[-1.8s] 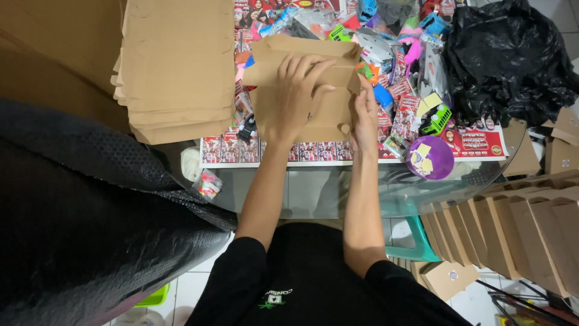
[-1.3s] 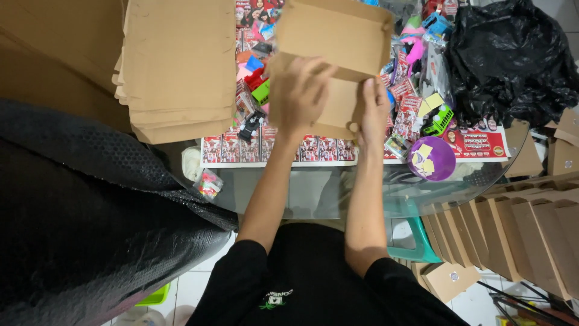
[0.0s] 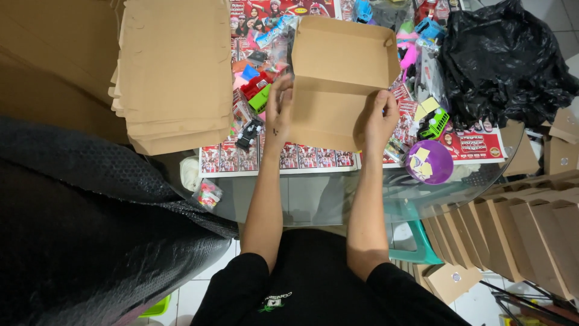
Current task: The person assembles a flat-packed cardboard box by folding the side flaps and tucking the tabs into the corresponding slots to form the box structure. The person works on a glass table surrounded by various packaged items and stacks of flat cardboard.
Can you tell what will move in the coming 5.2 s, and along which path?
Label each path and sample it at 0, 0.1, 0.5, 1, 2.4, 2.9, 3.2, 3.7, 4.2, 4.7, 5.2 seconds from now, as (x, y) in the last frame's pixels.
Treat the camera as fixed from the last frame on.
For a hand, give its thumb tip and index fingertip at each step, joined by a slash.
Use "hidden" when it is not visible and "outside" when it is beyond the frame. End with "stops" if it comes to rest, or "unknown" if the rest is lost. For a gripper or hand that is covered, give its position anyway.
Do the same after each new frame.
brown cardboard box: (338, 85) (338, 86) (336, 91) (327, 95) (335, 83) (347, 87) (338, 96) (340, 91) (336, 81) (332, 81) (325, 79)
left hand: (290, 93)/(293, 84) (292, 92)/(298, 83) (297, 103)/(293, 84) (294, 92)/(281, 88) (384, 110)/(383, 102) (388, 117)/(386, 110) (378, 121)/(378, 114) (376, 120)/(375, 114) (371, 111)/(369, 105) (371, 107)/(368, 101) (369, 104)/(367, 99)
right hand: (382, 90)/(372, 92) (384, 89)/(373, 93) (377, 93)/(375, 94) (370, 100)/(375, 91) (388, 111)/(382, 98) (388, 123)/(393, 113) (392, 123)/(387, 122) (383, 121)/(385, 119) (378, 113)/(381, 111) (382, 108)/(376, 109) (378, 106)/(373, 108)

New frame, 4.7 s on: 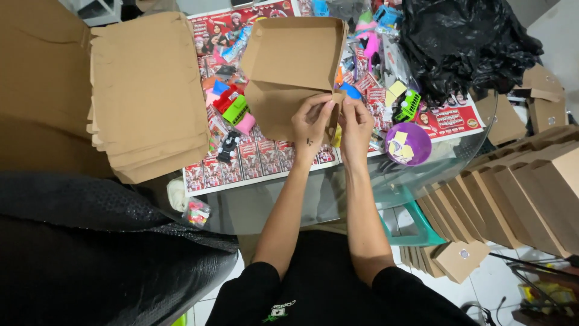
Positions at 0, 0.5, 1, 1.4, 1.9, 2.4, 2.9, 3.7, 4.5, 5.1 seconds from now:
brown cardboard box: (292, 82) (285, 82) (289, 83) (293, 79) (296, 76) (297, 78) (301, 75) (298, 77) (302, 79) (311, 75)
left hand: (334, 101)/(330, 96) (331, 99)/(328, 95) (332, 97)/(331, 93) (333, 97)/(333, 91) (332, 98)/(334, 93) (335, 98)/(337, 94) (334, 96)/(336, 91) (334, 96)/(339, 91) (339, 101)/(343, 94) (345, 101)/(345, 94)
right hand: (346, 100)/(341, 103) (342, 99)/(337, 102) (348, 101)/(345, 99) (351, 102)/(349, 97) (351, 104)/(349, 99) (353, 103)/(351, 99) (347, 104)/(346, 100) (350, 104)/(347, 98) (348, 104)/(348, 99) (352, 104)/(352, 93)

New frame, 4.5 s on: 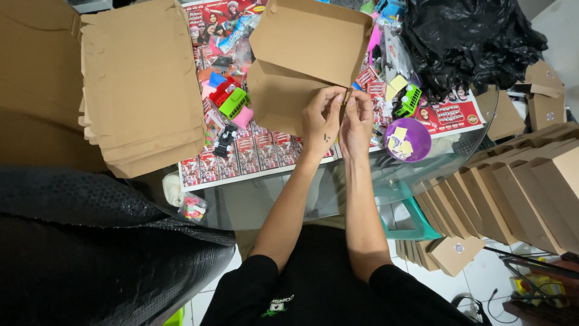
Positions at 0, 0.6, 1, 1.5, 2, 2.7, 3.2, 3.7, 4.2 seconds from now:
brown cardboard box: (303, 72) (312, 68) (316, 68) (320, 68) (312, 73) (346, 80) (331, 78) (340, 74) (339, 75)
left hand: (341, 95)/(345, 88) (346, 96)/(347, 88) (348, 95)/(349, 91) (352, 100)/(352, 96) (353, 109)/(352, 103) (285, 87)/(286, 63) (289, 94)/(286, 75) (310, 111)/(308, 83) (295, 98)/(294, 96)
right hand: (349, 99)/(349, 93) (353, 99)/(354, 88) (358, 103)/(357, 90) (361, 102)/(361, 90) (358, 103)/(355, 97) (390, 95)/(389, 95) (352, 88)/(353, 80) (306, 85)/(312, 77) (306, 93)/(310, 89)

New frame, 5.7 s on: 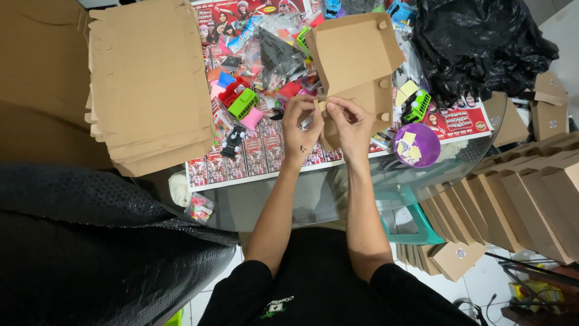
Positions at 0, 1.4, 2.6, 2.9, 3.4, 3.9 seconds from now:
brown cardboard box: (356, 81) (356, 83) (347, 81) (332, 73) stops
left hand: (320, 111)/(317, 110) (310, 102)/(314, 99) (315, 103)/(315, 94) (302, 101)/(305, 95) (307, 102)/(306, 92) (307, 97)/(297, 84)
right hand: (328, 104)/(331, 98) (323, 105)/(323, 96) (318, 107)/(320, 102) (310, 113)/(310, 103) (305, 112)/(304, 111) (303, 115)/(303, 111)

